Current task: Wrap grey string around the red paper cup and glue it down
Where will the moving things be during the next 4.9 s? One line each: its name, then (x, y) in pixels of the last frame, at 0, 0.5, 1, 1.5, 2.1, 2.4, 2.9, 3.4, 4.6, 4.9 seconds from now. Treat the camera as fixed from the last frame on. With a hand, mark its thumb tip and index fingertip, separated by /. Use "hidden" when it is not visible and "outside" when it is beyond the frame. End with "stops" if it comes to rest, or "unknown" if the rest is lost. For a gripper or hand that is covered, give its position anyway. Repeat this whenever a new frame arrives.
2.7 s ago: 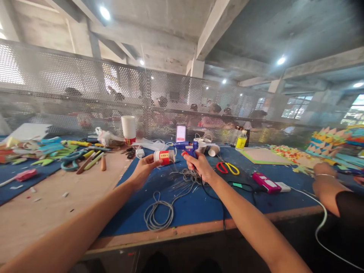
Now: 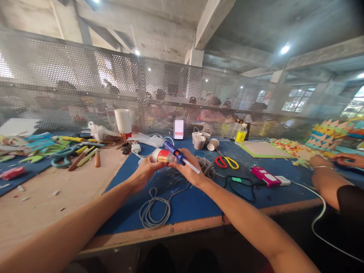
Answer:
blue hot glue gun: (176, 154) (176, 154) (176, 154) (178, 153) (177, 154) (176, 155) (178, 153) (182, 149) (177, 153) (177, 153)
left hand: (168, 163)/(168, 159) (168, 164)/(168, 159) (168, 164)/(167, 160) (168, 165)/(168, 160) (168, 164)/(167, 160) (167, 165)/(167, 160) (168, 163)/(168, 158) (164, 157)/(158, 149) (165, 162)/(165, 164) (165, 163)/(164, 165)

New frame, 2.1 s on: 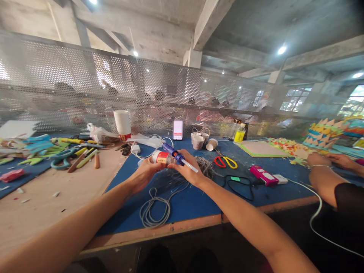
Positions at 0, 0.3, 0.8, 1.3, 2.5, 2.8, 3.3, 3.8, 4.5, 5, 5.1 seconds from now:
blue hot glue gun: (176, 155) (176, 155) (177, 154) (181, 149) (176, 153) stops
left hand: (167, 165)/(167, 160) (166, 165)/(167, 160) (167, 163)/(167, 159) (164, 158)/(157, 150) (165, 162)/(165, 164) (164, 163)/(163, 165) (165, 165)/(163, 167) (167, 163)/(166, 163) (164, 164)/(164, 166) stops

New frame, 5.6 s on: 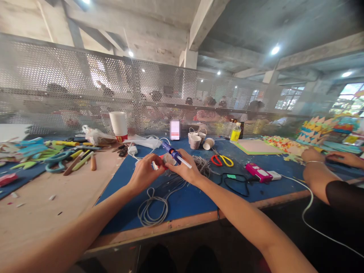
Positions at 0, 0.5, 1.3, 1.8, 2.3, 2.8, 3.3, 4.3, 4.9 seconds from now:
red paper cup: (162, 161) (162, 161) (169, 153) (166, 154) (155, 151) (152, 150) stops
blue hot glue gun: (174, 153) (174, 153) (185, 144) (185, 145) (178, 151) (174, 154) stops
left hand: (163, 165)/(161, 166) (164, 166)/(161, 166) (154, 157)/(154, 163) (164, 162)/(166, 157) (157, 154)/(157, 152) (155, 152)/(156, 150) stops
right hand: (166, 165)/(173, 157) (167, 164)/(173, 156) (176, 153)/(182, 149) (175, 153)/(177, 152) (173, 156)/(176, 157) (170, 160)/(177, 162) stops

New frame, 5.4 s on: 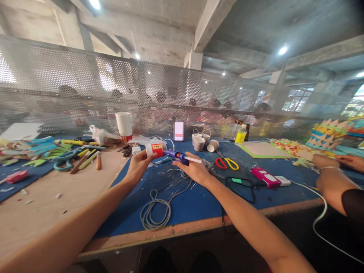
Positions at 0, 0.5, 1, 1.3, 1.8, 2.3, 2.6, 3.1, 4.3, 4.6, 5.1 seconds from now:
red paper cup: (155, 150) (157, 151) (159, 152) (157, 151) (156, 151) (157, 151) (156, 153) (158, 155) (162, 156) (163, 158) (165, 160)
blue hot glue gun: (178, 156) (179, 155) (180, 154) (179, 155) (180, 154) (186, 148) (195, 142) (218, 155) (222, 161) stops
left hand: (159, 152)/(160, 149) (162, 154)/(162, 151) (162, 155)/(163, 152) (161, 155)/(161, 151) (160, 154)/(161, 151) (158, 154)/(159, 152) (158, 154)/(159, 153) (158, 154)/(159, 152) (161, 157)/(164, 155) (165, 160)/(168, 156) (167, 161)/(169, 160)
right hand: (174, 163)/(183, 164) (175, 161)/(183, 163) (175, 160)/(181, 161) (175, 161)/(181, 161) (175, 160)/(177, 161) (180, 154)/(182, 155) (190, 148)/(195, 145) (220, 160)/(224, 156) (173, 161)/(174, 162) (171, 156)/(172, 157) (172, 154)/(174, 156)

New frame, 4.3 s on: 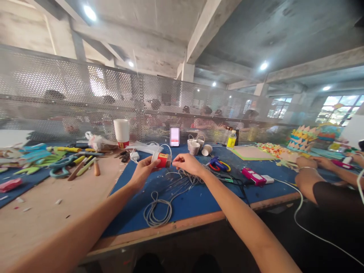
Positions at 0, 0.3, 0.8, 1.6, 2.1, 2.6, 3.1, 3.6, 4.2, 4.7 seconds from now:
red paper cup: (162, 160) (163, 162) (165, 163) (166, 163) (166, 163) (167, 163) stops
left hand: (161, 160)/(164, 158) (165, 163)/(168, 160) (167, 164)/(168, 163) (167, 164)/(168, 163) (167, 164)/(168, 164) stops
right hand: (172, 165)/(173, 165) (171, 159)/(172, 160) (172, 158)/(173, 159) (175, 158)/(176, 159) (175, 158)/(176, 160) (175, 159)/(176, 161) (175, 159)/(176, 162) (175, 161)/(176, 163) stops

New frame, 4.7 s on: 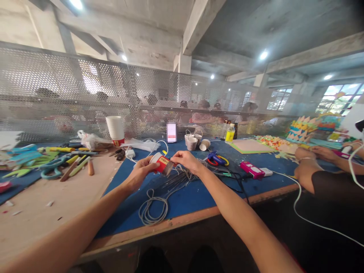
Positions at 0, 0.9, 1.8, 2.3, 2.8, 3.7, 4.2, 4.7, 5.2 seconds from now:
red paper cup: (162, 163) (160, 159) (158, 158) (157, 156) (151, 151) (154, 156) stops
blue hot glue gun: (213, 159) (213, 159) (213, 159) (213, 159) (213, 158) (213, 158) (230, 135) (171, 142) (171, 149)
grey string: (181, 176) (183, 174) (179, 177) (177, 178) (188, 176) (192, 176) stops
left hand: (161, 164)/(163, 163) (159, 161)/(162, 157) (157, 157)/(161, 157) (156, 157)/(160, 156) (151, 155)/(153, 153) (155, 159)/(155, 158) unknown
right hand: (170, 160)/(173, 161) (172, 150)/(169, 158) (169, 159)/(171, 158) (167, 160)/(168, 164) (199, 145)/(198, 146) (217, 157)/(219, 153) (223, 139)/(226, 139) (166, 147)/(167, 149) (166, 155)/(169, 155)

